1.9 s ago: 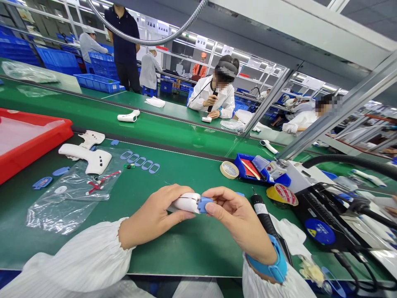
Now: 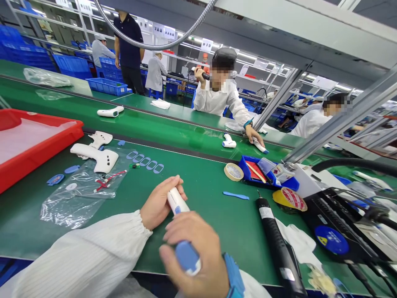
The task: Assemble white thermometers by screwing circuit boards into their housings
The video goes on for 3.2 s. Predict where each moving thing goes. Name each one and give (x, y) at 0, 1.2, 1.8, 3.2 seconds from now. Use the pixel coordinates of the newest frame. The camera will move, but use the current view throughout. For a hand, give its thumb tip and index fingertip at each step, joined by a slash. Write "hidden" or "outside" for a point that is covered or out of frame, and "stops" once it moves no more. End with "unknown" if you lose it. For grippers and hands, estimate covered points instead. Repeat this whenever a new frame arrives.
white thermometer with blue trigger: (182, 225) (174, 215) (180, 214) (181, 217)
black electric screwdriver: (278, 244) (283, 247) (295, 214) (235, 192)
left hand: (180, 176)/(180, 185) (193, 186)/(189, 188) (205, 225)/(203, 215) (200, 248)/(199, 227)
right hand: (161, 251)/(164, 248) (285, 240)/(265, 234) outside/(286, 188) (264, 211)/(222, 196)

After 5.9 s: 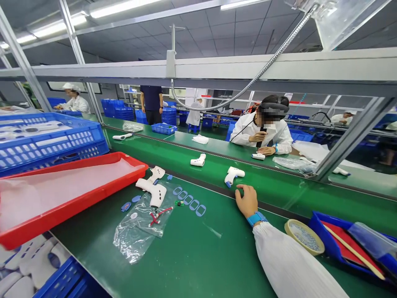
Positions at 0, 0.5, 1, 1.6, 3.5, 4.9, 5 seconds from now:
red plastic tray: (68, 192) (124, 164) (156, 148) (150, 148) (138, 141) stops
white thermometer with blue buttons: hidden hidden hidden hidden outside (247, 265) (248, 267)
right hand: (235, 187)/(237, 184) (172, 196)/(172, 171) (165, 163)/(170, 161) (145, 157)/(146, 151) outside (257, 286)/(251, 278) (257, 284)/(252, 282)

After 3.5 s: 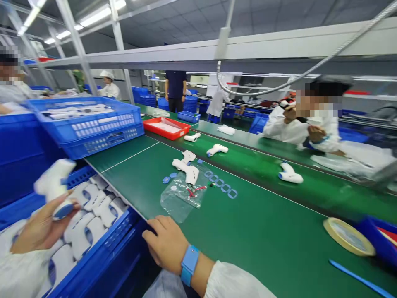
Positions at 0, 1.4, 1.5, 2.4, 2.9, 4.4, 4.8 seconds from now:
white thermometer with blue buttons: (56, 185) (288, 242) (290, 244) (291, 242) (293, 244) (307, 260) (296, 256)
blue oval end cap: (63, 210) (283, 278) (284, 279) (280, 273) (283, 276) outside outside
left hand: (73, 200)/(74, 194) (300, 278)/(297, 260) (302, 281)/(299, 263) (293, 272)/(296, 262) (298, 279)/(298, 265) outside outside/(332, 294)
right hand: (149, 244)/(145, 237) (299, 260)/(293, 253) (299, 259)/(294, 256) (320, 263)/(311, 268) (310, 264)/(308, 273) unknown

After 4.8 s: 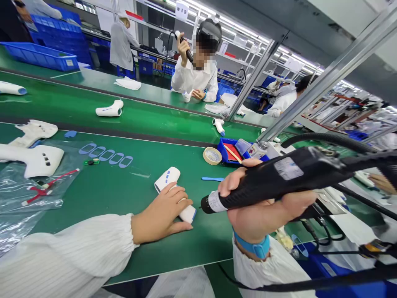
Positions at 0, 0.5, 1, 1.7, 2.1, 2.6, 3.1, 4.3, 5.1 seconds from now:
black electric screwdriver: (270, 180) (240, 177) (234, 175) (250, 208) (255, 220) (251, 219) (245, 199) stops
white thermometer with blue buttons: (174, 194) (174, 194) (172, 193) (171, 192) (164, 170) (179, 135) (147, 201) stops
blue oval end cap: (194, 215) (193, 216) (192, 216) (191, 217) (195, 180) (194, 193) (193, 209) (183, 210) (182, 212)
left hand: (192, 227)/(193, 205) (192, 227)/(192, 206) (192, 227)/(191, 206) (194, 212)/(190, 210) (191, 181)/(190, 177) (206, 151)/(204, 145) (183, 209)/(185, 203) (177, 216)/(173, 205) (176, 216)/(174, 207)
right hand: (321, 193)/(249, 164) (270, 182)/(224, 167) (256, 183)/(213, 171) unknown

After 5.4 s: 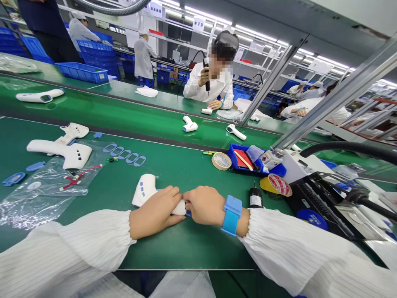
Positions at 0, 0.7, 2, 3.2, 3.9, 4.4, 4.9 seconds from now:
black electric screwdriver: (256, 201) (256, 201) (256, 201) (256, 201) (256, 201) (259, 230) (295, 201)
white thermometer with blue buttons: (155, 196) (160, 187) (130, 214) (111, 205) (115, 203) (149, 198) (143, 201)
white housing half shell: hidden hidden hidden (160, 212) (174, 156) stops
left hand: (183, 214)/(181, 206) (175, 192)/(174, 175) (125, 250)/(128, 241) (129, 217)/(136, 213) (113, 199)/(121, 194) (152, 210)/(162, 194) (136, 208)/(142, 190)
right hand: (189, 206)/(189, 208) (198, 195)/(198, 175) (130, 228)/(137, 232) (124, 233)/(134, 219) (174, 175)/(176, 165) (278, 217)/(251, 206) (296, 214)/(305, 180)

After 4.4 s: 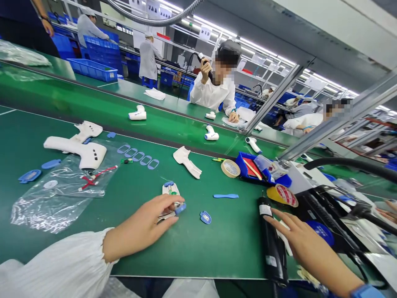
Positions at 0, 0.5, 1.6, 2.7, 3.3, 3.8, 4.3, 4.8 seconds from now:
black electric screwdriver: (272, 240) (321, 215) (223, 154) (199, 160) (224, 167) (202, 168) (198, 168) (189, 166)
left hand: (174, 215)/(183, 199) (160, 212)/(164, 194) (154, 229)/(162, 227) (153, 226)/(162, 226) (156, 208)/(168, 201) (160, 219)/(167, 217) stops
right hand: (292, 229)/(263, 216) (324, 228)/(334, 196) (241, 159)/(205, 145) (209, 164)/(184, 159) (264, 174)/(199, 154) (216, 175)/(184, 161) (207, 175)/(180, 161) (199, 172)/(174, 168)

